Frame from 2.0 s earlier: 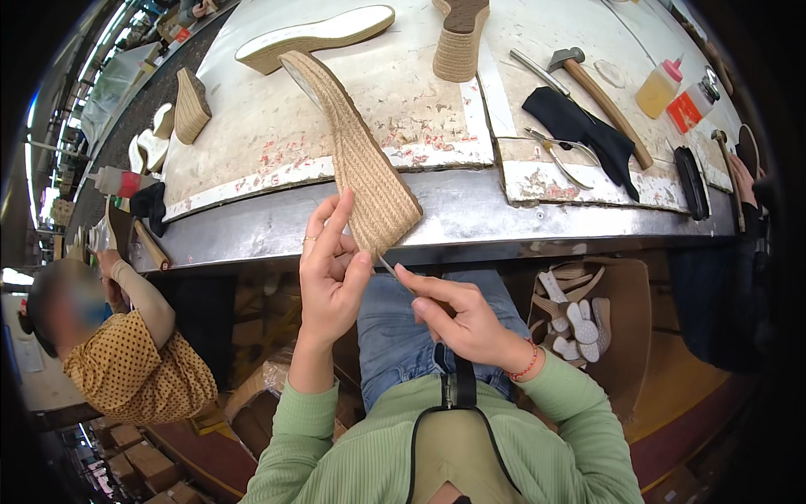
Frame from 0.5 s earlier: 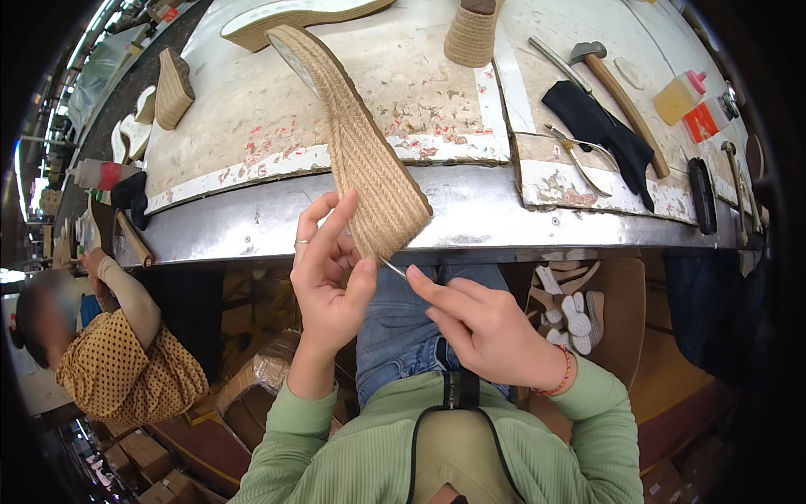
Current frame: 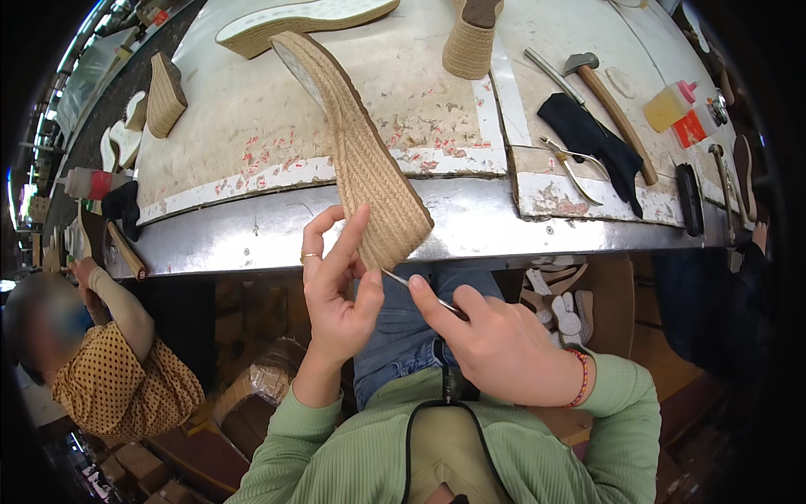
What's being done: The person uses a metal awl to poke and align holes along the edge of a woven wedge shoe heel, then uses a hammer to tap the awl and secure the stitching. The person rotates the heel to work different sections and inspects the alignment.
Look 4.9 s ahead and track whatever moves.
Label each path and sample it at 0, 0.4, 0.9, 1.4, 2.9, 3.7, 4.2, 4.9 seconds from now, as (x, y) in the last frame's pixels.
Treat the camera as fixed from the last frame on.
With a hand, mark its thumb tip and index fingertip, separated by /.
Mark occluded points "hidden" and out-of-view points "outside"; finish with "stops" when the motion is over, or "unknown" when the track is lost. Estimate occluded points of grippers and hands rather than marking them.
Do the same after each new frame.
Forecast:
woven jute wedge sole: (364, 156) (363, 159) (360, 156) (365, 153) (371, 172) stops
metal awl with wooden handle: (404, 282) (417, 276) (403, 273) (399, 279) (424, 290) (402, 269) (395, 274) (408, 277)
left hand: (370, 274)/(362, 209) (366, 263)/(361, 199) (361, 264)/(355, 200) (365, 262)/(359, 200) (355, 243)/(345, 194) (359, 247)/(345, 199) (360, 247)/(346, 201) (354, 242)/(342, 200)
right hand: (459, 333)/(419, 286) (453, 318)/(426, 273) (458, 312)/(420, 274) (436, 330)/(410, 281) (450, 314)/(411, 277) (444, 308)/(411, 271) (431, 323)/(401, 274) (449, 319)/(416, 274)

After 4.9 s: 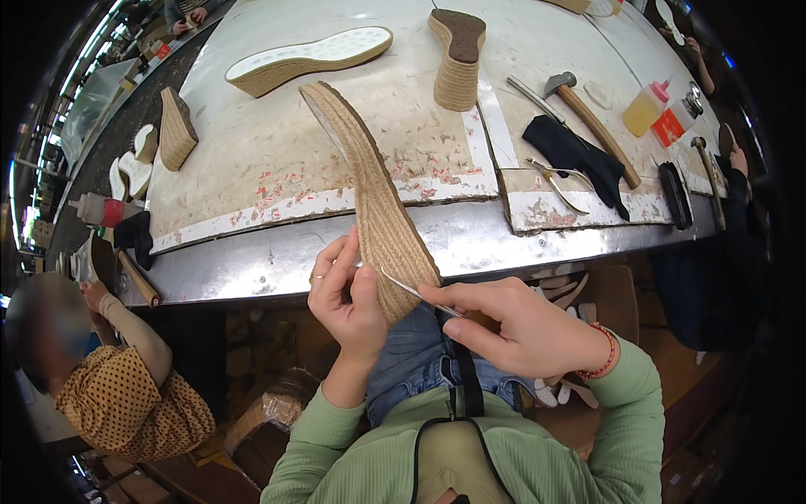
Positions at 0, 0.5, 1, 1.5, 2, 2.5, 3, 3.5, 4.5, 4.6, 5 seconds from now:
metal awl with wooden handle: (416, 294) (412, 285) (410, 279) (415, 279) (414, 285) (457, 291) (450, 278) (427, 289) (608, 150) (758, 201) (508, 182)
left hand: (365, 266)/(352, 228) (369, 265)/(355, 231) (369, 266)/(359, 231) (371, 266)/(358, 230) (375, 268)/(362, 233) (373, 263)/(360, 229) (374, 270)/(359, 230) (374, 267)/(360, 228) (364, 266)/(361, 234) (355, 262)/(353, 234) (332, 270)/(327, 252)
right hand: (454, 328)/(422, 291) (452, 313)/(423, 290) (468, 316)/(432, 283) (455, 307)/(435, 287) (451, 316)/(429, 289) (470, 324)/(438, 271) (477, 312)/(449, 275) (463, 315)/(429, 285) (619, 193)/(602, 131) unknown

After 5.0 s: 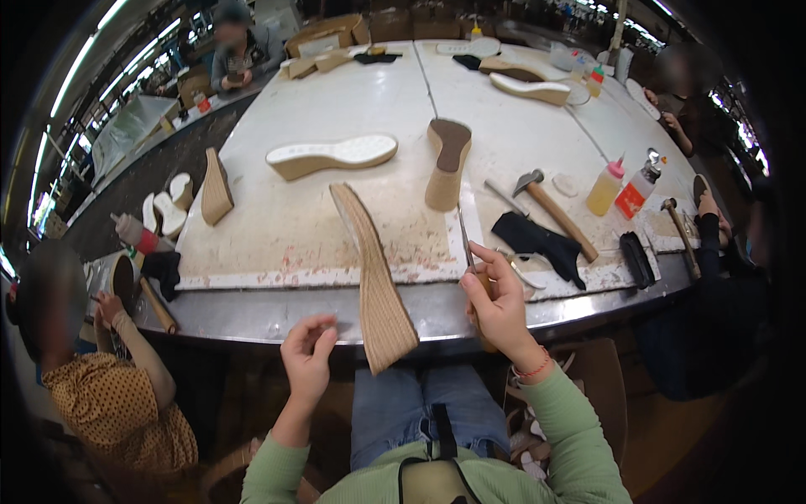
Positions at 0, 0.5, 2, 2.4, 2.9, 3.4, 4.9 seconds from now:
metal awl with wooden handle: (472, 267) (411, 349) (395, 343) (394, 343) (403, 339) (395, 342) (393, 333)
left hand: (332, 332)/(329, 317) (360, 329)/(355, 299) (366, 328)/(359, 298) (367, 331)/(361, 300) (362, 327)/(356, 298) stops
right hand: (465, 277)/(468, 249) (428, 361)/(406, 345) (422, 368)/(401, 341) (425, 371)/(408, 348) (427, 364)/(409, 341) (420, 366)/(399, 341) (418, 361)/(401, 338)

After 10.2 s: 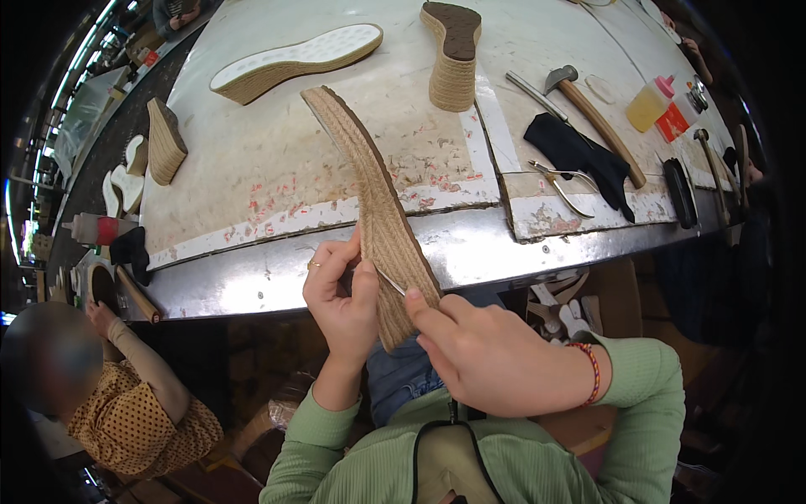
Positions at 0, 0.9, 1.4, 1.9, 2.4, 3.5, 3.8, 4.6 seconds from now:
metal awl with wooden handle: (401, 290) (409, 294) (442, 284) (424, 298) (415, 290) (432, 300) (458, 277) (410, 262)
left hand: (368, 263)/(362, 224) (364, 263)/(356, 227) (362, 254)/(356, 215) (366, 261)/(353, 212) (369, 269)/(358, 220) (366, 268)/(354, 218) (370, 261)/(355, 216) (367, 239)/(360, 207)
right hand: (434, 346)/(414, 298) (439, 329)/(415, 298) (472, 321)/(447, 285) (452, 326)/(423, 296) (450, 321)/(422, 293) (471, 324)/(444, 295) (484, 307)/(459, 278) (441, 301)/(415, 263)

